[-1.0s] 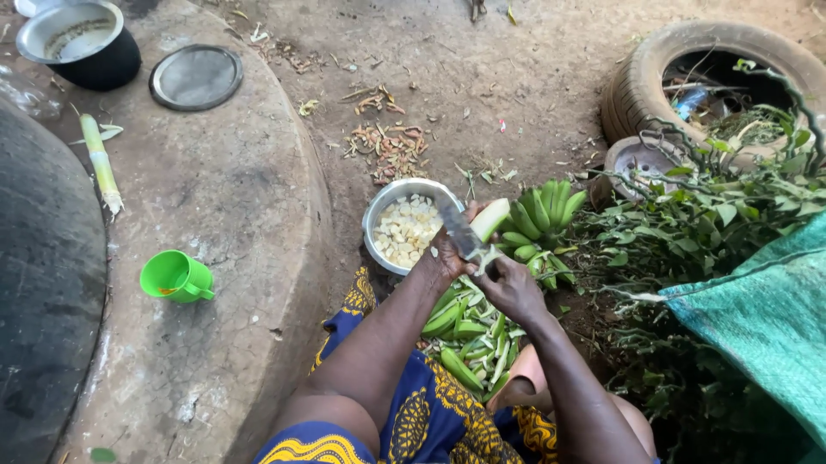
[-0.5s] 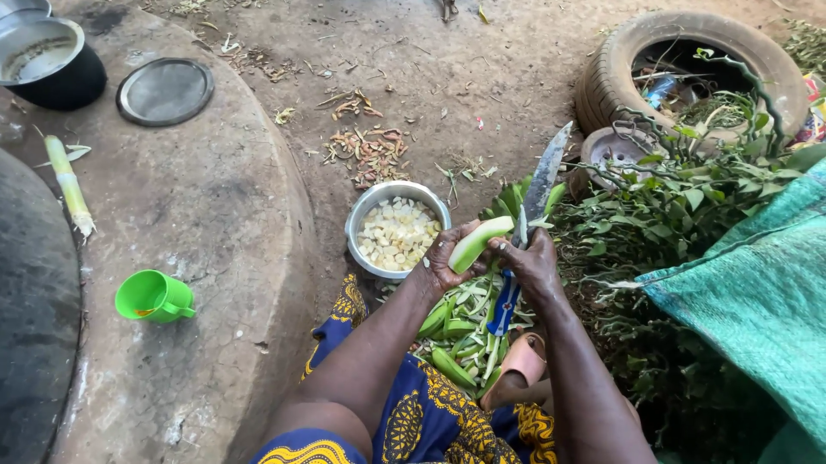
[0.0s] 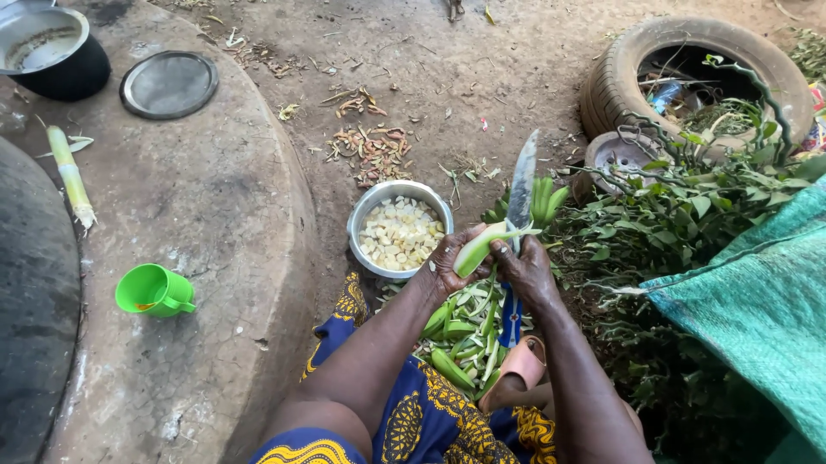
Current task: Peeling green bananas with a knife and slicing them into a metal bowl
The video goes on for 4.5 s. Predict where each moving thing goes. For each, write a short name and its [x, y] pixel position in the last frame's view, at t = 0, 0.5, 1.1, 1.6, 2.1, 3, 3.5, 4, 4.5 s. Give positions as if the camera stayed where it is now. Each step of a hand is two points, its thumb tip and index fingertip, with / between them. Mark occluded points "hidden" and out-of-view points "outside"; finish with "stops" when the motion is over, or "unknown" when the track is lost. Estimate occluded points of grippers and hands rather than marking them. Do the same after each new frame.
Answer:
large knife with blue handle: [518, 232] [505, 238] [488, 251] [470, 249] [470, 251] [497, 244] [488, 248] [514, 236] [502, 239]
green banana: [476, 246] [475, 249] [478, 244] [479, 233] [471, 228] [483, 243] [481, 240] [474, 236] [478, 245]
left hand: [478, 228]/[494, 229] [483, 227]/[493, 219] [483, 232]/[482, 232] [469, 221]/[481, 222] [461, 217]/[470, 211] [487, 223]/[491, 216] [486, 223]/[495, 218] [463, 206]/[484, 218] [484, 224]/[489, 230]
right hand: [494, 242]/[504, 254] [487, 249]/[495, 263] [467, 265]/[489, 282] [461, 267]/[481, 274] [487, 245]/[474, 297] [471, 258]/[492, 274] [469, 253]/[485, 279] [475, 258]/[495, 266] [476, 257]/[496, 268]

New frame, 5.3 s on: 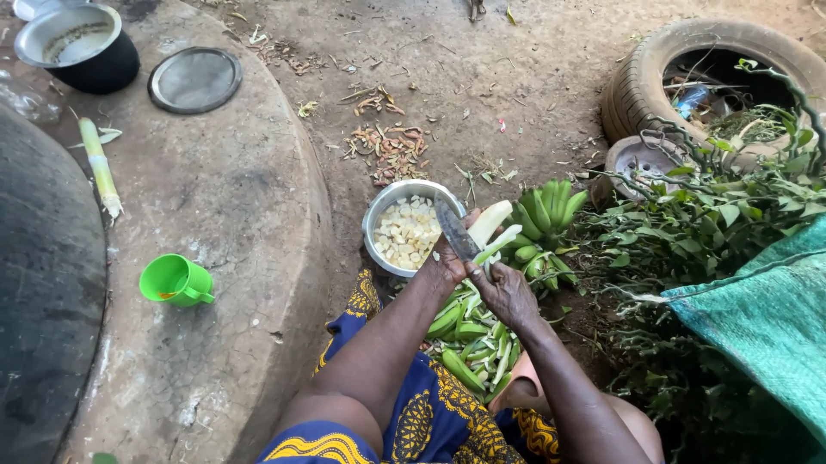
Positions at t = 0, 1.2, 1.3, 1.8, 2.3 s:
large knife with blue handle: [470, 253] [492, 268] [482, 274] [496, 266] [516, 265]
green banana: [487, 223] [477, 231] [474, 225] stops
left hand: [475, 214]/[485, 211] [472, 218]/[484, 213] [467, 215]/[478, 206] [460, 212]/[474, 212] [505, 237]/[465, 195]
right hand: [471, 266]/[491, 293] [500, 269]/[497, 263] [490, 283]/[485, 274] [499, 272]/[497, 267] [502, 279]/[506, 266]

